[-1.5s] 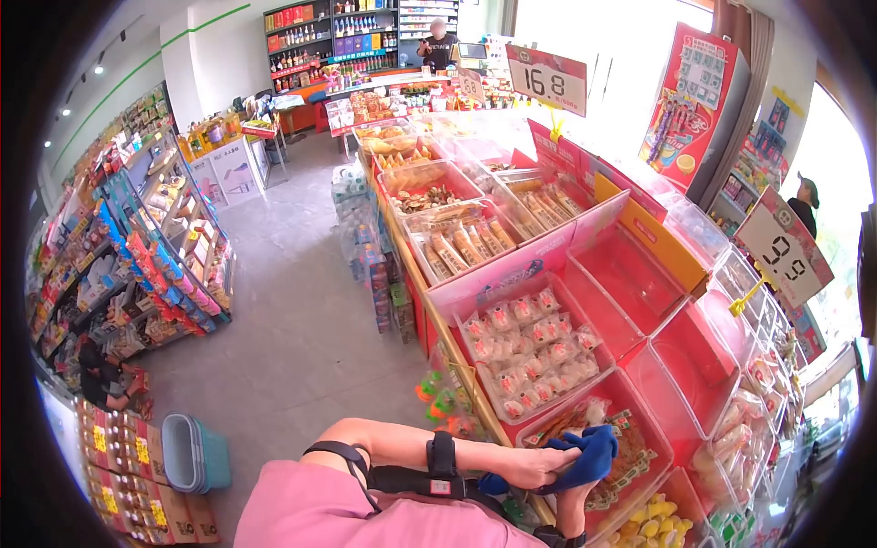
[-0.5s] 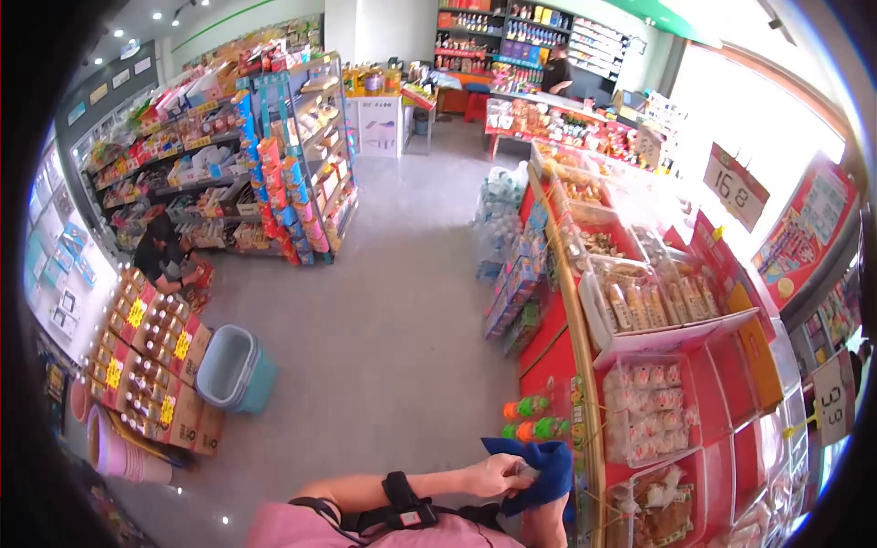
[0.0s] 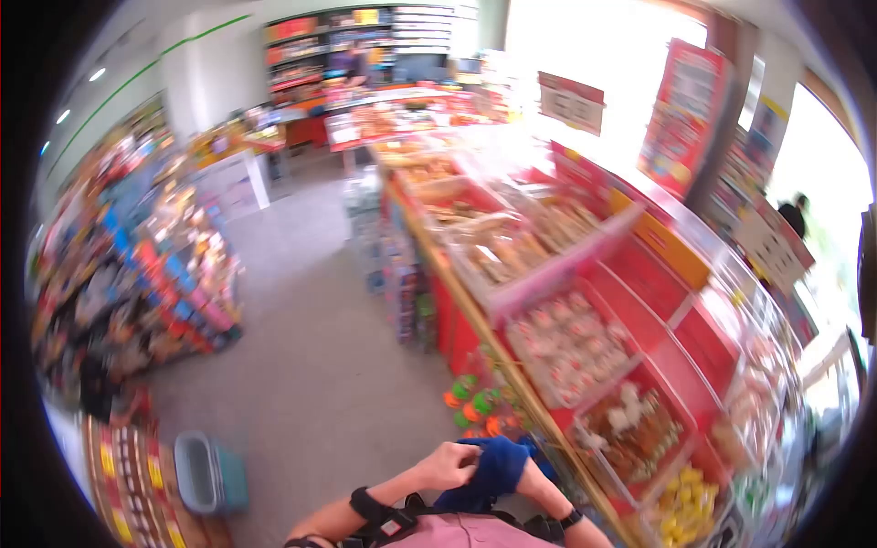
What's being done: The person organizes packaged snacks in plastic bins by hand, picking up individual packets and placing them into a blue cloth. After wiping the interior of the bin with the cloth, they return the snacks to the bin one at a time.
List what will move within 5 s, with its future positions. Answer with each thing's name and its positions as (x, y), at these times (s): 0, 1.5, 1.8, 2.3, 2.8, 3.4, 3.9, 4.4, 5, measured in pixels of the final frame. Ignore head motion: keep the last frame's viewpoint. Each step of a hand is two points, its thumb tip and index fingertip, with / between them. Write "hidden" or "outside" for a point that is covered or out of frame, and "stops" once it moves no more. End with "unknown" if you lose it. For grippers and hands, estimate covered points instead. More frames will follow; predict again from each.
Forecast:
blue cloth: (493, 466) (513, 475) (519, 473) (524, 454) (526, 441) (510, 446) (476, 452) (457, 459) (481, 459)
small white snack packet: hidden hidden (490, 462) (507, 442) (504, 431) hidden hidden (440, 456) hidden
left hand: (475, 467)/(479, 463) (495, 467)/(509, 463) (490, 468)/(503, 458) (502, 454)/(508, 431) (507, 447)/(506, 418) (495, 449)/(502, 424) (471, 465)/(473, 437) (449, 462)/(445, 442) (471, 447)/(456, 440)
right hand: (476, 474)/(477, 462) (500, 476)/(499, 469) (491, 477)/(491, 464) (501, 450)/(498, 451) (508, 445)/(510, 440) (496, 447)/(496, 432) (464, 456)/(467, 450) (438, 469)/(439, 457) (464, 458)/(464, 450)

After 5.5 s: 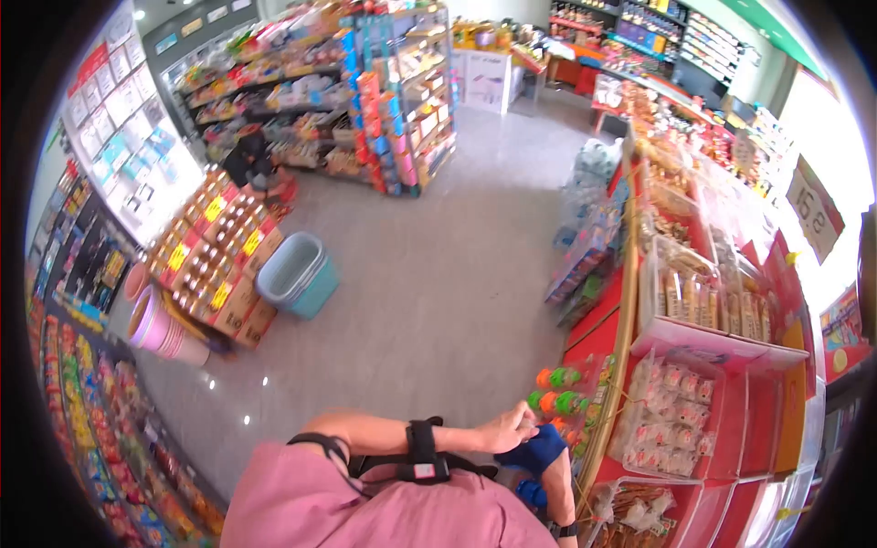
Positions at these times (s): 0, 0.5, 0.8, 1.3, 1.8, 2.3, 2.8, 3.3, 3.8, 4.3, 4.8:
blue cloth: (537, 449) (546, 448) (553, 465) (529, 476) (532, 465) (547, 448) (546, 475) (651, 546) (693, 530) outside outside
small white snack packet: hidden (541, 428) (556, 439) (554, 432) (551, 425) (548, 418) (556, 448) (680, 417) (712, 392) hidden hidden
left hand: (535, 430)/(530, 420) (547, 434)/(548, 420) (546, 447)/(567, 442) (519, 462)/(531, 467) (521, 452)/(536, 457) (552, 425)/(555, 425) (554, 462)/(559, 454) (684, 409)/(686, 407) (715, 384)/(721, 381) (724, 411)/(729, 410) (635, 509)/(643, 524)
right hand: (514, 447)/(522, 443) (537, 446)/(548, 440) (543, 461)/(555, 457) (525, 479)/(535, 475) (531, 463)/(538, 462) (531, 452)/(557, 437) (549, 475)/(554, 470) (640, 540)/(661, 533) (687, 510)/(696, 504) (666, 535)/(672, 530) outside

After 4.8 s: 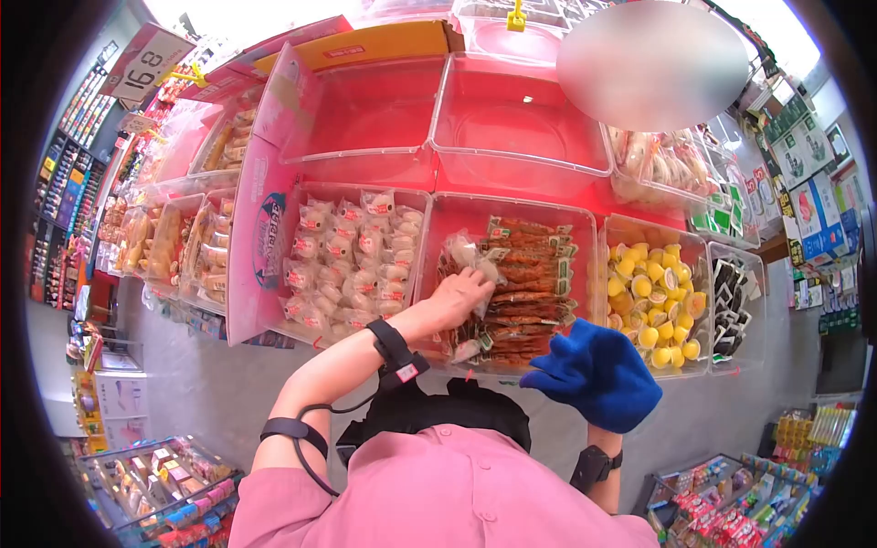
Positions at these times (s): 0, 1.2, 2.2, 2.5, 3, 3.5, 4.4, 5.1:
blue cloth: (599, 375) (378, 329) (381, 306) (373, 334) (375, 337) (372, 346) (436, 346) (523, 379)
small white snack packet: (478, 297) hidden hidden hidden (342, 324) (325, 331) (330, 322) (328, 201)
left hand: (463, 307)/(487, 287) (372, 328)/(379, 333) (340, 312)/(338, 312) (354, 310)/(346, 311) (343, 325)/(340, 320) (324, 331)/(328, 326) (326, 335)/(318, 309) (325, 194)/(326, 185)
right hand: (595, 380)/(595, 362) (351, 339)/(346, 323) (374, 297)/(374, 288) (355, 319)/(356, 299) (362, 326)/(364, 316) (354, 339)/(354, 335) (419, 340)/(413, 323) (540, 356)/(527, 350)

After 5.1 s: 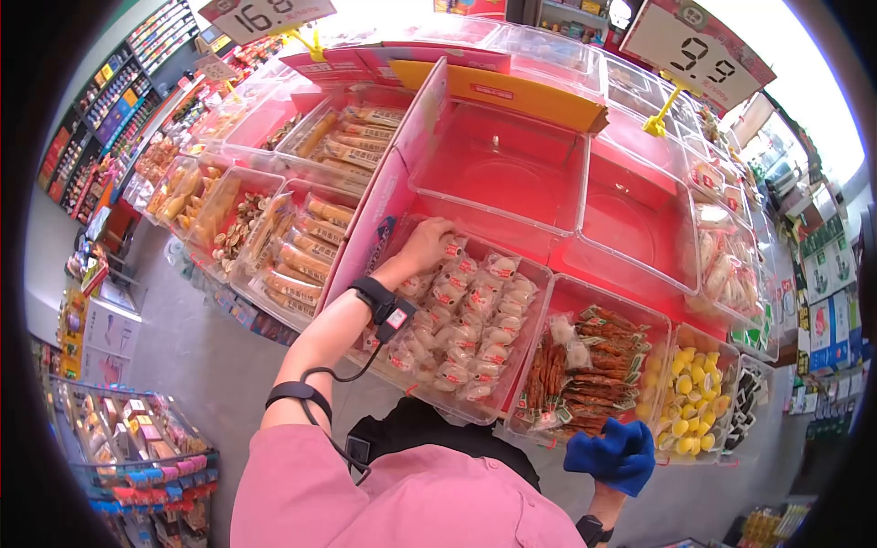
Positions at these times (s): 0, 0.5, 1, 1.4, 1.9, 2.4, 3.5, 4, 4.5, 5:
blue cloth: (612, 455) (603, 449) (643, 448) (660, 457) (637, 401) (558, 391) (621, 432) (653, 443) (638, 432) (590, 406)
small white snack packet: (451, 247) (468, 262) hidden hidden hidden hidden hidden hidden hidden hidden
small white snack packet: (577, 355) (577, 355) (577, 355) (581, 357) (590, 349) hidden (432, 236) (431, 236) (431, 236) hidden
left hand: (453, 240)/(456, 231) (472, 260)/(474, 249) (505, 279)/(513, 266) (576, 354)/(599, 346) (599, 365)/(600, 345) (554, 414)/(563, 390) (438, 237)/(443, 224) (440, 232)/(437, 215) (558, 427)/(551, 410) (579, 399)/(585, 391)
right hand: (631, 439)/(619, 432) (624, 427)/(612, 421) (648, 452)/(656, 430) (672, 463)/(678, 435) (624, 428)/(625, 411) (536, 400)/(542, 388) (624, 417)/(628, 409) (653, 451)/(653, 441) (665, 462)/(659, 447) (574, 406)/(575, 396)

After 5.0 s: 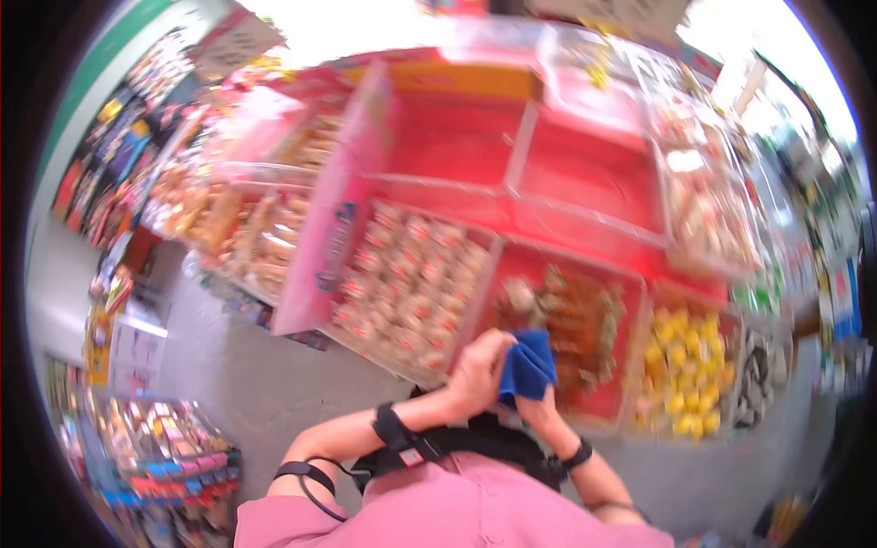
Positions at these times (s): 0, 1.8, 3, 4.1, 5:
blue cloth: (528, 364) (322, 532) (351, 477) (588, 430) (571, 466)
left hand: (506, 354)/(512, 344) (290, 542)/(330, 546) (349, 478)/(368, 465) (484, 248)/(485, 234) (514, 292)/(526, 276)
right hand: (509, 364)/(510, 353) (321, 532)/(314, 517) (353, 511)/(346, 485) (625, 433)/(614, 408) (590, 475)/(597, 448)

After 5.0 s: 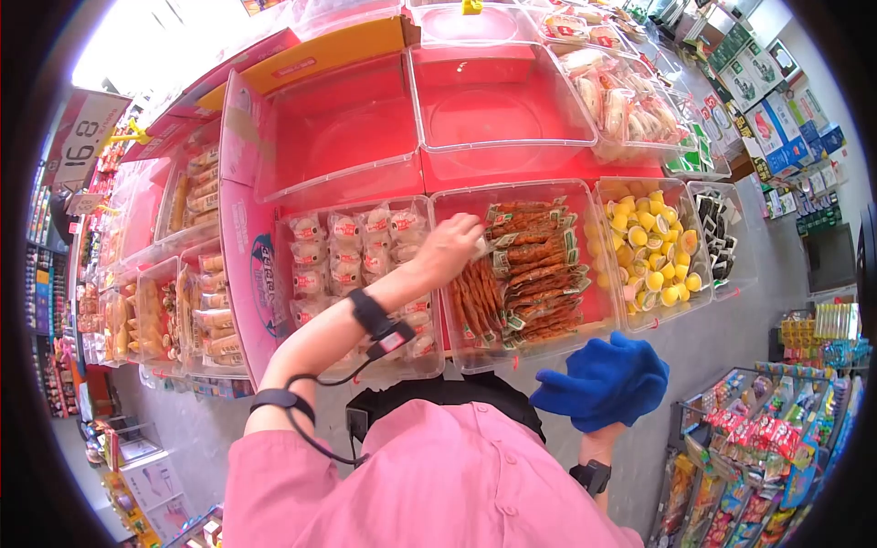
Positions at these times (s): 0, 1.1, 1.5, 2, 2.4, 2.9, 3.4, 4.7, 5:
blue cloth: (606, 382) (493, 300) (481, 349) (465, 324) (433, 324) (471, 315) (533, 363) (536, 376) (536, 379)
small white snack packet: (476, 245) hidden hidden (440, 337) (405, 319) (375, 280) (337, 231) stops
left hand: (471, 247)/(477, 227) (495, 318)/(493, 309) (465, 372)/(476, 353) (458, 359)/(444, 327) (401, 338)/(404, 303) (353, 281)/(358, 266) (339, 237)/(345, 231) (365, 269)/(356, 232) (373, 273)/(377, 250)
right hand: (626, 382)/(620, 356) (497, 293)/(482, 286) (485, 318)/(459, 308) (455, 325)/(453, 307) (446, 313)/(435, 295) (533, 307)/(488, 284) (586, 355)/(549, 337) (593, 366)/(555, 348) (592, 369)/(549, 350)

